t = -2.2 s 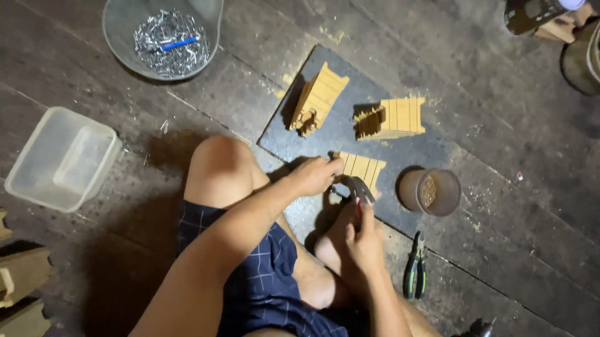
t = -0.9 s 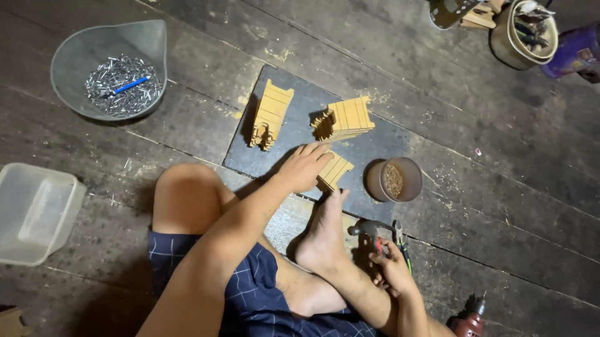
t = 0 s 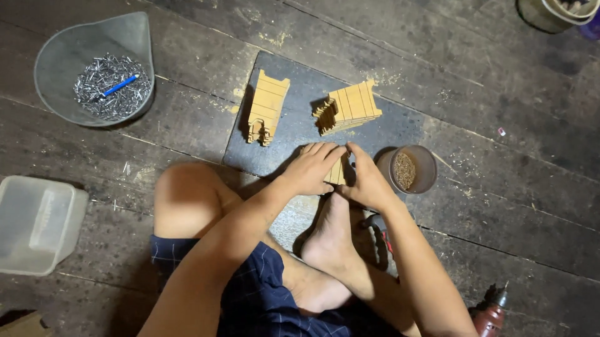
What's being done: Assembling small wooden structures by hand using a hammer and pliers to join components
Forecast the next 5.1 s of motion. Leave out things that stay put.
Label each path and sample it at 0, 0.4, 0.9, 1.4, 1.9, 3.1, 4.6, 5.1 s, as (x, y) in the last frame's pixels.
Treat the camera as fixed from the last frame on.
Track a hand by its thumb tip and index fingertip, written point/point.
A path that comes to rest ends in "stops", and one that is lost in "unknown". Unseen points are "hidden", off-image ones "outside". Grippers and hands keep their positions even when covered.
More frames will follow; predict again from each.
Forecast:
left hand: (332, 189)/(343, 148) (334, 188)/(340, 156) (334, 186)/(334, 163) stops
right hand: (339, 190)/(349, 143) (338, 189)/(349, 156) (376, 171)/(390, 152) (409, 172)/(409, 172) (404, 169)/(407, 172) (403, 167)/(404, 169) (338, 182)/(339, 173) (364, 198)/(382, 199)

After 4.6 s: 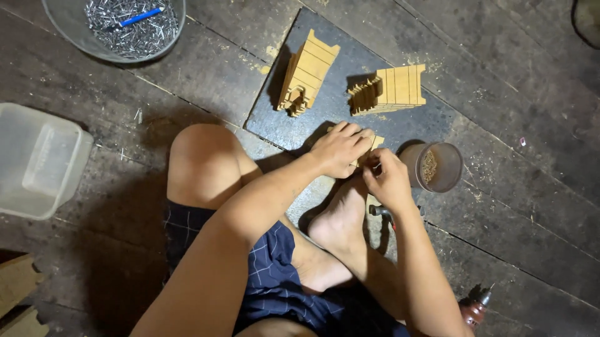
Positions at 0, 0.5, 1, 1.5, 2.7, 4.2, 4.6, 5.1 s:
claw hammer with red and black handle: (389, 221) (397, 232) (397, 218) (391, 200) (382, 213) (408, 240) stops
left hand: (354, 167)/(365, 147) (356, 172)/(364, 147) (355, 172)/(365, 144) (354, 171)/(365, 143) (353, 170)/(368, 141) (347, 166)/(344, 152) (348, 155)/(344, 150) (348, 154)/(335, 151)
right hand: (365, 168)/(369, 159) (385, 187)/(404, 192) (386, 226)/(398, 211) (382, 206)/(391, 192) (376, 222)/(382, 213) (411, 162)/(405, 158) (412, 161)/(408, 157) (413, 165)/(412, 162)

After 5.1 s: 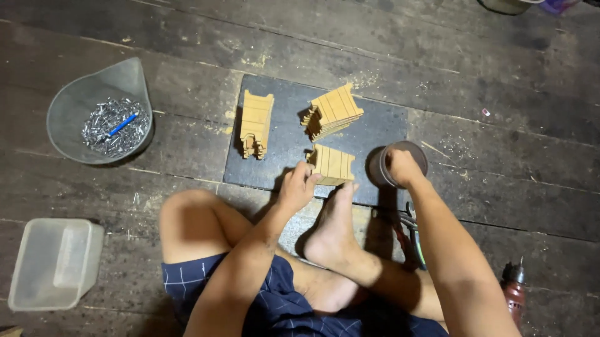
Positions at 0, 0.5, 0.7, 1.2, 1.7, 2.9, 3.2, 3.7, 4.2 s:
claw hammer with red and black handle: (401, 236) (401, 236) (401, 236) (401, 236) (401, 236) (399, 234) (391, 225) (344, 196) (339, 200)
right hand: (388, 166)/(388, 164) (392, 165)/(391, 163) (396, 164)/(395, 161) (379, 157)/(382, 156) (325, 176)/(329, 176) (385, 234)/(404, 234) (382, 236)/(390, 218) (336, 208)/(345, 189) (335, 208)/(345, 193)

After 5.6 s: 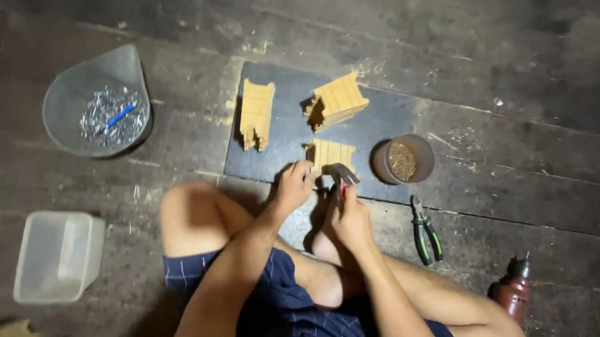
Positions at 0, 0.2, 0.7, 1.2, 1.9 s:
claw hammer with red and black handle: (342, 195) (365, 195) (392, 221) (396, 238) (396, 238)
small grooved wooden box: (331, 156) (330, 159) (329, 160) (325, 183) (275, 219)
left hand: (314, 176)/(309, 175) (315, 175)/(307, 177) (324, 171)/(314, 154) (326, 195)/(329, 184) (281, 242)/(275, 233)
right hand: (337, 207)/(344, 192) (353, 211)/(363, 198) (380, 226)/(389, 217) (369, 194)/(320, 175) (362, 207)/(337, 205)

